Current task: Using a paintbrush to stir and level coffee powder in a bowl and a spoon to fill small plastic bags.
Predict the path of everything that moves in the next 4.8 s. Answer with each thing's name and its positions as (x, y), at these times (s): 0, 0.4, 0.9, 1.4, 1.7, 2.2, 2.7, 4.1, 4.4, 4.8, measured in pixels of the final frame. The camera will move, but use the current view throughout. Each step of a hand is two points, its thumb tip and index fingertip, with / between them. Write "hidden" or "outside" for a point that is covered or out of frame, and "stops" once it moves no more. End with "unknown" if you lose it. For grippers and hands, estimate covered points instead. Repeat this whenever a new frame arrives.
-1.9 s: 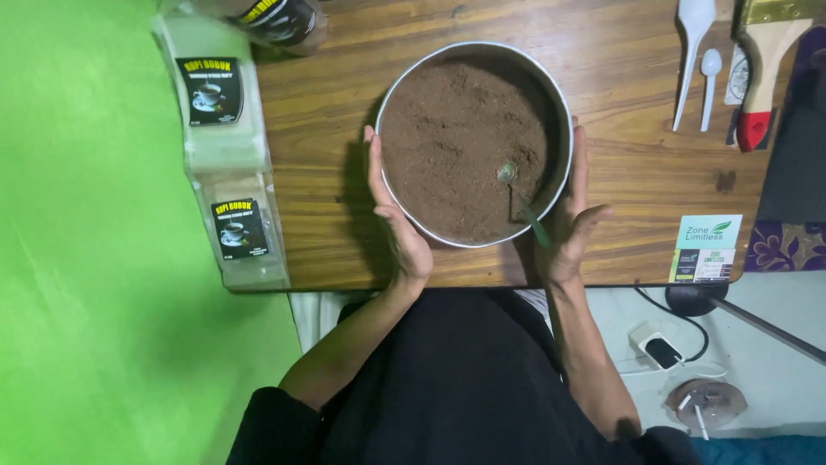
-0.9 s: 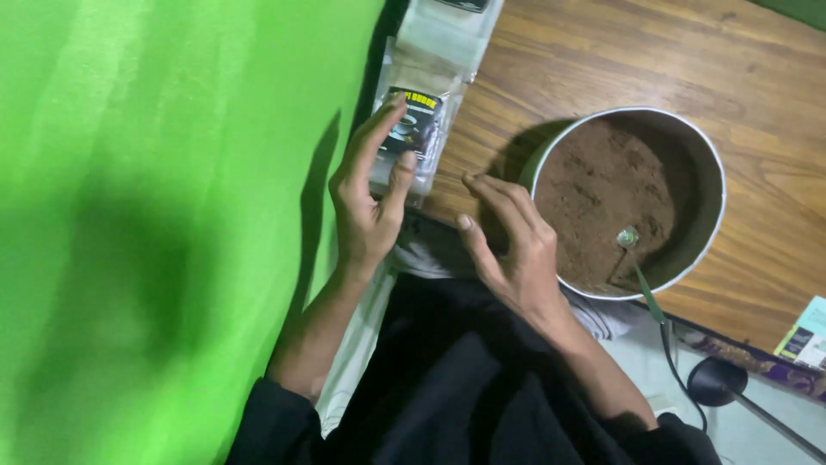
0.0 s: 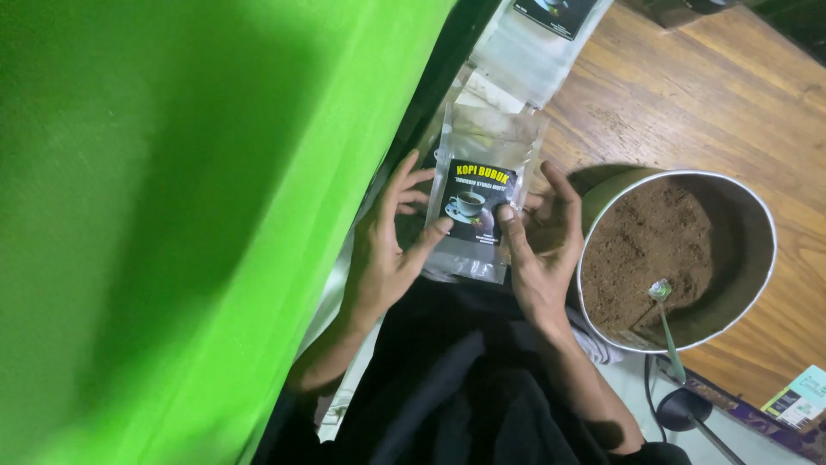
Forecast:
clear plastic pouch with black coffee label: (479, 195) (503, 259) (594, 335) (626, 370) (625, 362) (603, 366) (599, 351) (583, 350) (584, 342) (593, 340)
left hand: (449, 220)/(413, 154) (464, 261)/(460, 226) (607, 349)/(605, 313) (707, 409)/(697, 395) (714, 397)/(706, 399) (684, 386)/(678, 390) (687, 374)/(678, 377) (721, 394)/(695, 395) (723, 390)/(701, 390) (724, 387)/(702, 386)
right hand: (496, 211)/(542, 162) (537, 307)/(585, 250) (703, 390)/(729, 366) (762, 443)/(733, 441) (756, 420)/(728, 427) (760, 423)/(726, 425) (749, 418)/(724, 416) (726, 410)/(736, 393) (717, 394)/(728, 388) (737, 410)/(758, 402)

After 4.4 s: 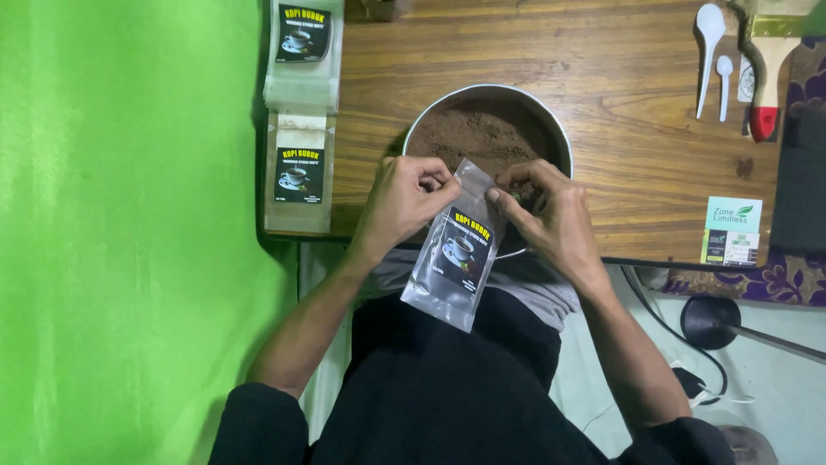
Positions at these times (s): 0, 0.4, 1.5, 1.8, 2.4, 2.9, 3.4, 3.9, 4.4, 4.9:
clear plastic pouch with black coffee label: (458, 245) (461, 243) (451, 217) (419, 216) (416, 212) (455, 214) (420, 211) (404, 214) (409, 222) (413, 200)
left hand: (459, 183)/(454, 194) (462, 182)/(457, 193) (492, 234)/(478, 134) (457, 230)/(507, 146) (450, 221)/(516, 148) (478, 262)/(506, 167) (459, 236)/(427, 242) (415, 231)/(410, 241) (410, 235)/(393, 256) (433, 230)/(415, 241)
right hand: (494, 198)/(500, 190) (496, 195)/(505, 181) (523, 195)/(526, 174) (508, 219)/(518, 187) (505, 215)/(526, 156) (514, 216)/(505, 211) (447, 235)/(450, 232) (427, 233)/(431, 234) (431, 235)/(452, 252) (440, 225)/(451, 239)

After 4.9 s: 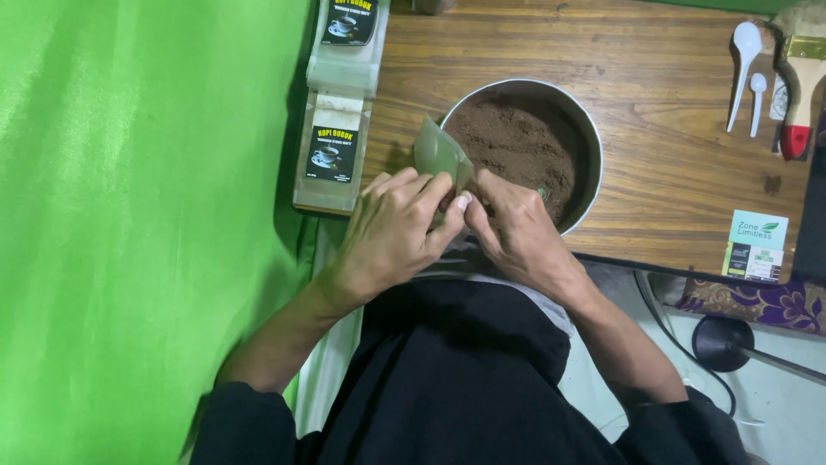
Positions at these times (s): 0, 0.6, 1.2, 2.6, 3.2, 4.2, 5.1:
clear plastic pouch with black coffee label: (444, 171) (426, 189) (446, 215) (424, 208) (489, 199) (471, 216) (433, 190)
left hand: (462, 198)/(442, 210) (415, 199)/(405, 214) (489, 275)/(473, 160) (493, 228)/(507, 131) (499, 217)/(481, 124) (502, 287)/(493, 165) (469, 221)/(441, 157)
right hand: (467, 197)/(475, 213) (465, 214)/(473, 232) (473, 209)/(487, 218) (499, 229)/(501, 214) (544, 193)/(544, 177) (529, 231)/(521, 230) (499, 216)/(505, 166)

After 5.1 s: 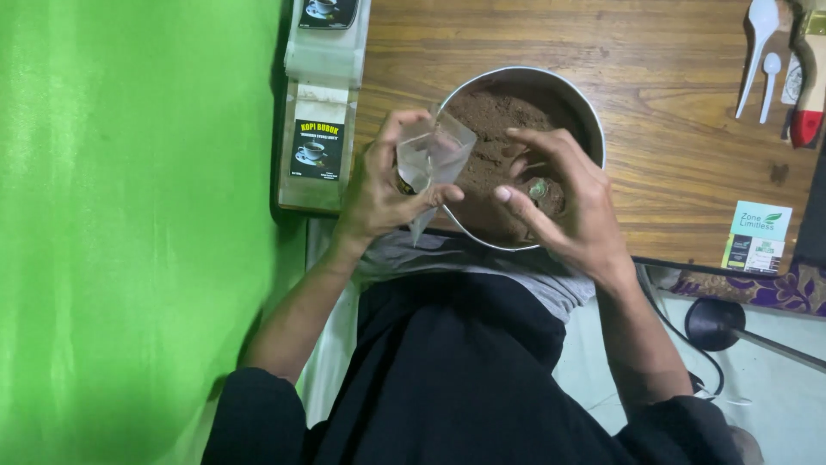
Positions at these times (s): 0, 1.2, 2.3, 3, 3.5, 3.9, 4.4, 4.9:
long metal spoon: (545, 203) (545, 209) (592, 162) (589, 155) (566, 154) (599, 141) (536, 152) (539, 171)
clear plastic pouch with black coffee label: (430, 160) (362, 181) (405, 189) (422, 162) (391, 139) (433, 156) (432, 163) (376, 176)
left hand: (469, 194)/(439, 122) (347, 147)/(350, 109) (481, 208)/(458, 130) (488, 186)/(460, 109) (437, 155)/(387, 87) (490, 186)/(457, 98) (506, 200)/(480, 111) (426, 206)/(360, 127)
right hand: (501, 188)/(509, 132) (560, 237)/(554, 212) (634, 154)/(614, 155) (631, 147)/(609, 148) (588, 133)/(582, 138) (641, 122)/(619, 131) (581, 152)/(565, 152) (574, 156)/(560, 152)

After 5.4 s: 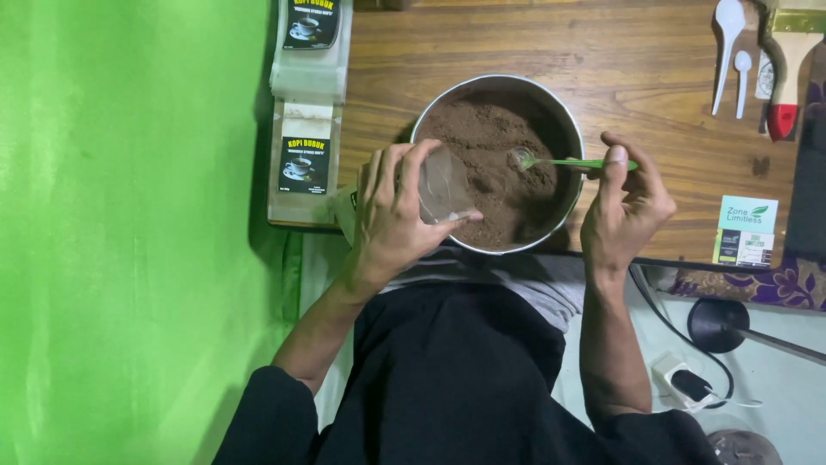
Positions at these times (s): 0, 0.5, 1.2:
long metal spoon: (573, 163) (548, 184) (542, 183)
left hand: (481, 214)/(438, 138) (473, 217)/(434, 145) (448, 208)/(401, 147)
right hand: (618, 148)/(605, 133) (619, 186)/(597, 178) (551, 172)/(543, 159)

